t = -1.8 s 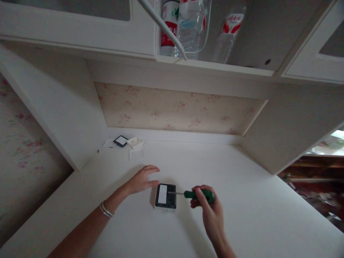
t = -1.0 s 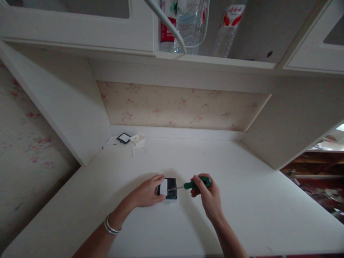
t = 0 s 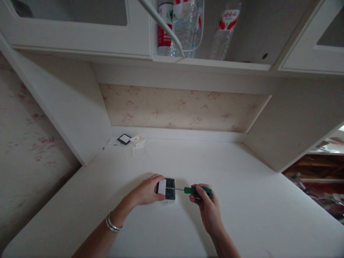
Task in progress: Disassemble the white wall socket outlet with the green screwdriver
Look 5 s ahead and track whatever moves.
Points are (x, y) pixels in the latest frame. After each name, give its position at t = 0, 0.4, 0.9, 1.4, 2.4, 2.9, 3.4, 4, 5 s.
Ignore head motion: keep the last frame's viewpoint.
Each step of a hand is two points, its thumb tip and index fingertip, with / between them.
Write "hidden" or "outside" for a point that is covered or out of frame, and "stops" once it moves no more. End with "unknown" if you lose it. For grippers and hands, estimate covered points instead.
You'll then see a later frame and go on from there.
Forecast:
green-handled screwdriver: (191, 191) (192, 191) (192, 192) (192, 189) (194, 199) (195, 200) (194, 181) (164, 171) (154, 168)
white rectangular cover plate: (162, 187) (162, 187) (162, 187) (162, 186) (148, 143) stops
left hand: (164, 198)/(167, 181) (164, 199)/(167, 180) (164, 199)/(166, 181) (165, 200)/(166, 179) (147, 158)/(147, 156) (142, 160)/(144, 156) (160, 204)/(162, 177) stops
right hand: (199, 187)/(197, 187) (200, 188)/(198, 189) (200, 188)/(198, 189) (200, 186)/(199, 187) (202, 195)/(200, 196) (205, 196)/(203, 197) (203, 168)/(202, 171) (164, 155)/(161, 166) (148, 159)/(157, 159)

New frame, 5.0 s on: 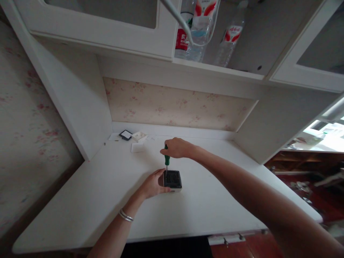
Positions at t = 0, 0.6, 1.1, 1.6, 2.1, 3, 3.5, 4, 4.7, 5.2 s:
right hand: (163, 151)/(168, 152) (161, 156)/(169, 153) (163, 158)/(168, 155) (170, 165)/(163, 161) (163, 166)/(160, 157) (165, 158)/(164, 158) (165, 165)/(161, 156) (165, 159)/(166, 157) (170, 159)/(165, 156) (166, 164)/(162, 155)

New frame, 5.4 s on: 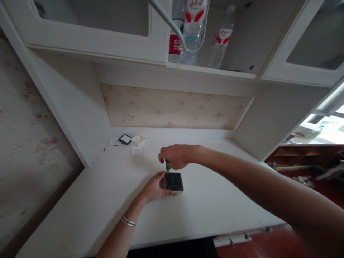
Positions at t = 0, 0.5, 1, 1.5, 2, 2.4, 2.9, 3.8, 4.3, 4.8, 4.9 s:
green-handled screwdriver: (168, 165) (171, 163) (185, 166) (185, 166) (183, 166) (181, 166) (180, 168) (180, 166) (183, 166) (184, 165) (185, 163)
right hand: (168, 166)/(162, 163) (171, 160)/(170, 160) (186, 161)/(185, 162) (185, 161)/(184, 162) (180, 162)/(183, 162) (178, 169)/(181, 169) (179, 171)/(180, 170) (179, 168)/(179, 168) (176, 160)/(184, 156) (185, 168)/(182, 162) (185, 167)/(183, 160)

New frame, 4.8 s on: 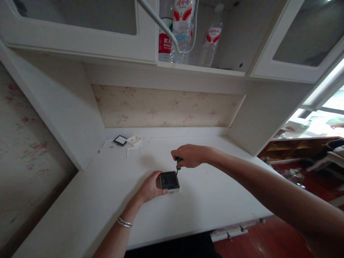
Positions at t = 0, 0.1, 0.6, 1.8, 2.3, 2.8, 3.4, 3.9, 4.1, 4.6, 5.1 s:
right hand: (179, 166)/(176, 161) (179, 166)/(177, 159) (177, 162)/(177, 159) (180, 165)/(175, 159) (176, 163)/(172, 157) (173, 163)/(174, 158) (177, 163)/(172, 159) (176, 161)/(171, 159) (169, 157)/(176, 153) (180, 163)/(175, 160) (172, 160)/(179, 156)

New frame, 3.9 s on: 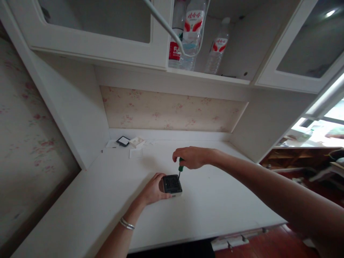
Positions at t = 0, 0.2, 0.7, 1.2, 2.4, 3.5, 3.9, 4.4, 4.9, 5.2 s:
green-handled screwdriver: (181, 166) (179, 163) (182, 165) (182, 166) (182, 165) (182, 167) (181, 165) (182, 167) (184, 166) (188, 159)
right hand: (181, 164)/(175, 162) (174, 159)/(180, 155) (184, 166)/(179, 162) (177, 162)/(183, 158) (179, 163)/(178, 161) (178, 163)/(174, 161) (181, 164)/(175, 162) (183, 171)/(176, 165) (186, 168)/(181, 166) (193, 160)/(188, 159)

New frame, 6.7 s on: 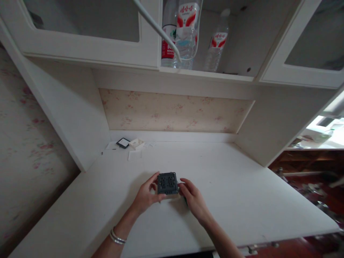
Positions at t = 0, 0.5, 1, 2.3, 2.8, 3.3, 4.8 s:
dark square socket module: (168, 183) (166, 181) (163, 180) (162, 179) (161, 179) (163, 180) (160, 171)
left hand: (164, 196)/(159, 173) (164, 194)/(159, 171) (159, 183)/(157, 171) (155, 179)/(155, 174) (154, 178)/(155, 173) (157, 181)/(159, 179) (156, 172)/(157, 176)
right hand: (182, 185)/(179, 181) (174, 183)/(173, 175) (170, 180)/(170, 173) (169, 180)/(167, 175) (169, 181)/(167, 176) (169, 181)/(168, 177) (165, 169)/(164, 168)

